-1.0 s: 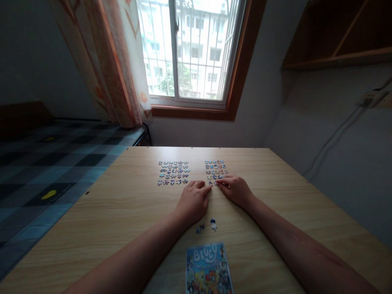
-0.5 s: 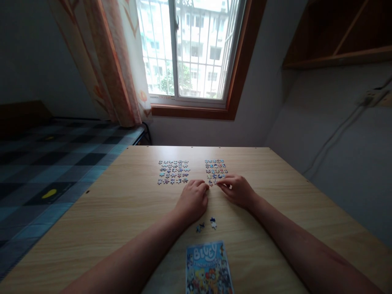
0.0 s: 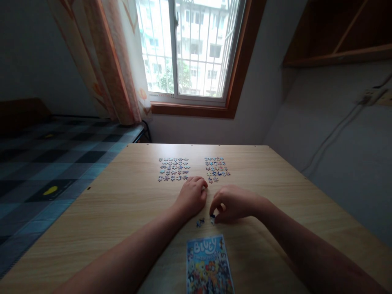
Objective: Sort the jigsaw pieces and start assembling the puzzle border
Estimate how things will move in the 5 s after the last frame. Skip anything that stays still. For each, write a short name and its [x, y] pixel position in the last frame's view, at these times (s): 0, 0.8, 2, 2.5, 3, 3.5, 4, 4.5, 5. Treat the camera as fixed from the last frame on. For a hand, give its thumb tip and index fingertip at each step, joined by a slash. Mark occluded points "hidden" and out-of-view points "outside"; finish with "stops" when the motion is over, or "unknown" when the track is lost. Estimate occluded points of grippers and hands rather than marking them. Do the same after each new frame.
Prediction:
white and navy jigsaw piece: [213, 219] [227, 190] hidden [222, 180] stops
dark blue patterned jigsaw piece: [200, 222] [200, 222] [200, 222] [210, 215] [230, 184] [227, 180] stops
left hand: [203, 191]/[208, 189] [202, 192]/[208, 189] [196, 184]/[204, 182] [196, 181]/[201, 183] [195, 181]/[200, 182] [196, 181]/[202, 183] [196, 182]/[202, 184] [199, 185]/[204, 189] [200, 192]/[205, 195]
right hand: [218, 222]/[212, 218] [232, 187]/[225, 191] [214, 197]/[213, 199] [215, 213]/[211, 218] [232, 181]/[227, 184] [228, 179]/[225, 181] [243, 167]/[237, 163] [241, 169]/[236, 165] [239, 174]/[236, 171]

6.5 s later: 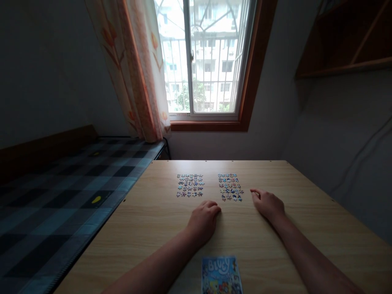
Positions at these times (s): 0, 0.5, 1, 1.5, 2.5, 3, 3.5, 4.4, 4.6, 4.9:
light blue jigsaw piece: [187, 176] [187, 176] [187, 176] [187, 176] [198, 174] [203, 173] [217, 199] [224, 205] stops
left hand: [216, 214]/[223, 215] [216, 213]/[223, 214] [215, 213]/[222, 214] [216, 214]/[222, 214] [187, 175]/[188, 175] [202, 172]/[204, 171] [216, 199]/[218, 202] [208, 209]/[213, 213] [210, 211]/[209, 220] [219, 229]/[218, 232]
right hand: [254, 193]/[252, 191] [254, 194]/[251, 192] [254, 194]/[251, 192] [255, 194]/[251, 192] [255, 192]/[251, 191] [255, 192]/[251, 191] [255, 192]/[252, 191] [233, 208]/[226, 205] [233, 208]/[227, 205] [236, 205]/[230, 204]

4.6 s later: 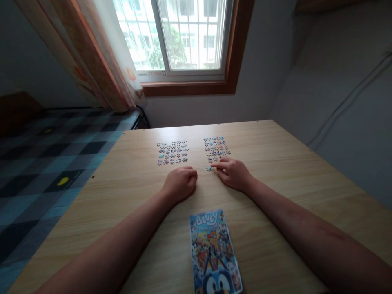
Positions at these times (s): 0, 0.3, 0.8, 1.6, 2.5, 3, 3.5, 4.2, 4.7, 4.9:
left hand: [194, 176]/[193, 185] [203, 191]/[202, 193] [216, 214]/[202, 203] [217, 216]/[201, 205] [199, 196]/[196, 200] [198, 194]/[195, 200] stops
right hand: [217, 170]/[211, 168] [221, 167]/[214, 167] [218, 170]/[210, 169] [219, 169]/[210, 168] [227, 163]/[225, 169] [232, 167]/[228, 172] [230, 169]/[231, 172] [238, 160]/[233, 162] [242, 154]/[242, 142] [243, 154]/[246, 141]

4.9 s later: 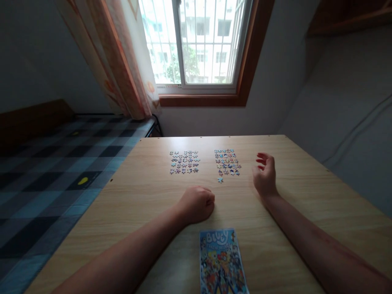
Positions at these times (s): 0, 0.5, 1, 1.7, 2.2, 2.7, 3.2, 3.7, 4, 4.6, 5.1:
light blue jigsaw piece: [220, 180] [220, 180] [220, 180] [220, 180] [220, 180] [220, 180] [220, 180] [220, 180] [222, 185] [225, 188] [222, 188]
blue and white jigsaw edge piece: [186, 153] [186, 153] [186, 153] [186, 153] [184, 152] [205, 153] [211, 186] [215, 189] [216, 189] [218, 189] [220, 191]
left hand: [209, 204]/[205, 210] [206, 207]/[201, 210] [205, 209]/[202, 211] [179, 157]/[181, 152] [183, 155]/[185, 150] [197, 153]/[205, 151] [210, 186]/[212, 188] [213, 186]/[215, 187] [216, 192]/[214, 191] stops
right hand: [255, 169]/[259, 156] [254, 167]/[257, 157] [254, 167]/[253, 160] [255, 166]/[251, 161] [253, 166]/[247, 161] [252, 166]/[246, 163] [244, 169]/[235, 169] [227, 182]/[220, 178] [225, 184]/[223, 184] [226, 188]/[225, 186] [223, 186]/[222, 188]

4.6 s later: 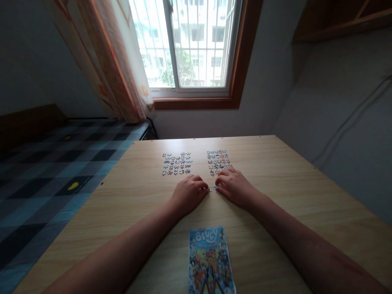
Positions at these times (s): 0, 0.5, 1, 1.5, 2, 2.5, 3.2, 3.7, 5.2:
light blue jigsaw piece: [216, 188] [213, 188] [210, 188] [210, 187] [210, 187] [211, 182] [209, 180] [211, 179] [212, 179]
right hand: [217, 188]/[217, 186] [214, 186]/[213, 188] [212, 185]/[209, 186] [210, 185]/[209, 187] [223, 173]/[219, 173] [221, 171]/[218, 171] [213, 184]/[211, 182] [214, 182]/[212, 182] [217, 180]/[215, 180]

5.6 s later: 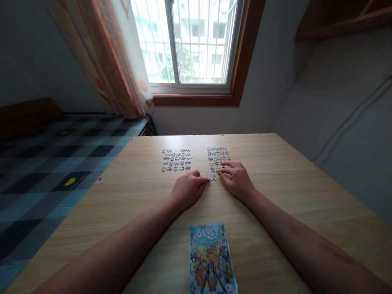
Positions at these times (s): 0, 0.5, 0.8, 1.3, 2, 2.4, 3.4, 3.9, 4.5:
multicolored jigsaw edge piece: [188, 150] [188, 150] [188, 150] [188, 150] [189, 151] [198, 155] [201, 183] [207, 184] [211, 181]
left hand: [207, 182]/[210, 182] [205, 184]/[208, 186] [204, 185]/[207, 187] [205, 185]/[207, 186] [187, 153]/[187, 149] [194, 157]/[199, 156] [200, 186]/[199, 187] [205, 184]/[207, 183] [210, 182]/[213, 179]
right hand: [219, 173]/[217, 173] [221, 171]/[217, 172] [224, 168]/[221, 169] [229, 164]/[225, 165] [230, 162]/[226, 163] [231, 161]/[226, 162] [224, 167]/[219, 168] [218, 176]/[212, 175] [217, 177]/[212, 178]

